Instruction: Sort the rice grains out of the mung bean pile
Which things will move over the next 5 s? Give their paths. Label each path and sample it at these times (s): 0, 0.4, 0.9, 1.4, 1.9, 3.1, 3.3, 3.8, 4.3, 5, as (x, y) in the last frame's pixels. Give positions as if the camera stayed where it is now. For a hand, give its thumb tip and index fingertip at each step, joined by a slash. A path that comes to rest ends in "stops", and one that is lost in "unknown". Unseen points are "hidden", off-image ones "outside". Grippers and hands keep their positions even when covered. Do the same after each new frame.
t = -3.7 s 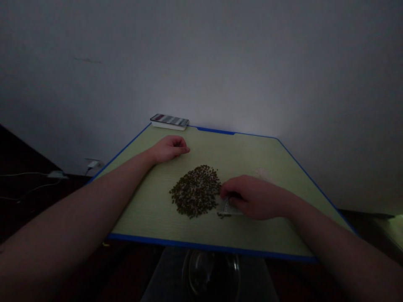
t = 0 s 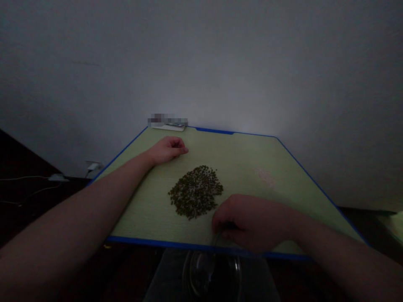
clear plastic protractor: (228, 242) (222, 231) (216, 230) (224, 232) (232, 230) (240, 222) (242, 215) (241, 211) (243, 205) (243, 206)
right hand: (229, 236)/(218, 240) (228, 222)/(222, 220) (224, 219)/(221, 223) (234, 223)/(228, 226) (238, 218)/(234, 222) (242, 206)/(237, 208) (244, 199)/(239, 200) (241, 197)/(236, 198) (244, 193)/(240, 192) (244, 194)/(239, 194)

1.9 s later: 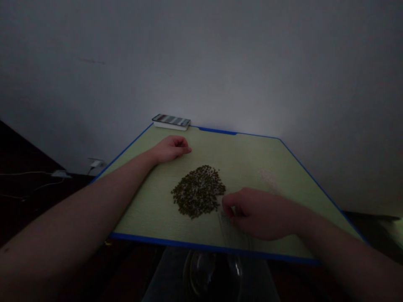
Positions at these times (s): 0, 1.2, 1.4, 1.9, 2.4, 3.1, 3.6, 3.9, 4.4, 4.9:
clear plastic protractor: (234, 231) (242, 223) (244, 216) (243, 212) (245, 206) (245, 207) (262, 199) (272, 188) (251, 189) (249, 195)
right hand: (240, 219)/(236, 223) (244, 207)/(240, 208) (246, 200)/(242, 201) (243, 198)/(238, 199) (247, 194)/(243, 193) (247, 195)/(242, 194) (263, 188)/(258, 187) (269, 179)/(261, 174) (247, 181)/(237, 179) (242, 185)/(231, 185)

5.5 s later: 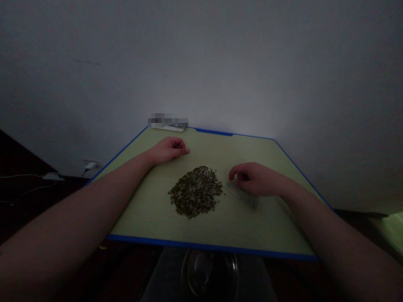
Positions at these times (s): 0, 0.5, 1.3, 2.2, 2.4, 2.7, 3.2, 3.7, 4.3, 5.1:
clear plastic protractor: (244, 192) (256, 185) (236, 177) (232, 182) (233, 183) (233, 185) (233, 185) (232, 184) (238, 189) (241, 190)
right hand: (240, 183)/(230, 183) (255, 176)/(246, 173) (236, 169)/(225, 168) (235, 176)/(222, 178) (236, 177)/(224, 178) (237, 179)/(224, 181) (236, 178)/(225, 178) (233, 178)/(222, 178) (242, 183)/(230, 184) (239, 183)/(227, 181)

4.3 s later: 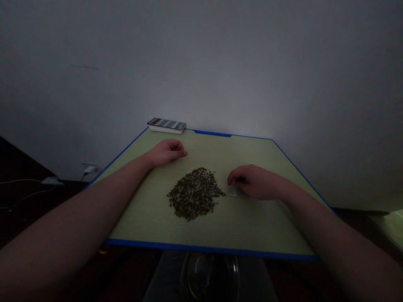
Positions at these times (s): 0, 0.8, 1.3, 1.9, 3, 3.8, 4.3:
clear plastic protractor: (237, 190) (240, 191) (238, 190) (238, 187) (259, 184) (232, 186) (237, 192)
right hand: (240, 184)/(228, 185) (237, 184)/(226, 182) (233, 182)/(224, 181) (238, 179)/(229, 176) (257, 173)/(252, 170) (230, 179)/(220, 179) (233, 185)/(223, 185)

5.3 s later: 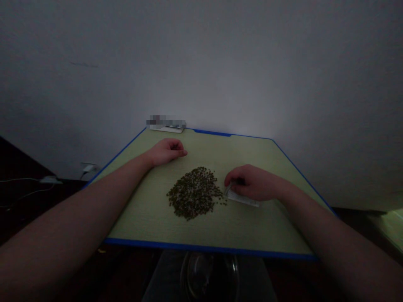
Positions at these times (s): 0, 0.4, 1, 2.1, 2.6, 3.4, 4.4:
clear plastic protractor: (241, 195) (244, 197) (243, 203) (239, 205) (239, 202) (252, 197) (232, 180)
right hand: (236, 188)/(225, 189) (241, 188)/(232, 188) (240, 190)/(232, 190) (239, 191)/(231, 189) (239, 188)/(231, 187) (246, 185)/(239, 185) (231, 173)/(221, 174)

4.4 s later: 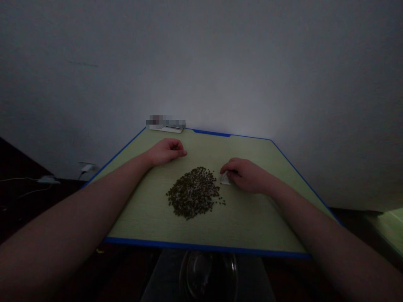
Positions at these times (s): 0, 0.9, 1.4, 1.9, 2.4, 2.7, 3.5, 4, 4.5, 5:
clear plastic protractor: (231, 180) (229, 192) (227, 194) (228, 198) (228, 202) (233, 204) (230, 200) (234, 211) (240, 208) (238, 208)
small cluster of mung beans: (221, 200) (222, 200) (222, 201) (223, 204) (224, 209) (225, 212) (224, 212) (223, 217) stops
right hand: (231, 173)/(220, 174) (231, 186)/(219, 188) (229, 187)/(217, 189) (228, 190)/(218, 192) (228, 194)/(217, 197) (229, 195)/(219, 197) (227, 193)/(216, 195) (229, 200)/(218, 202) (235, 196)/(228, 197) (235, 194)/(226, 195)

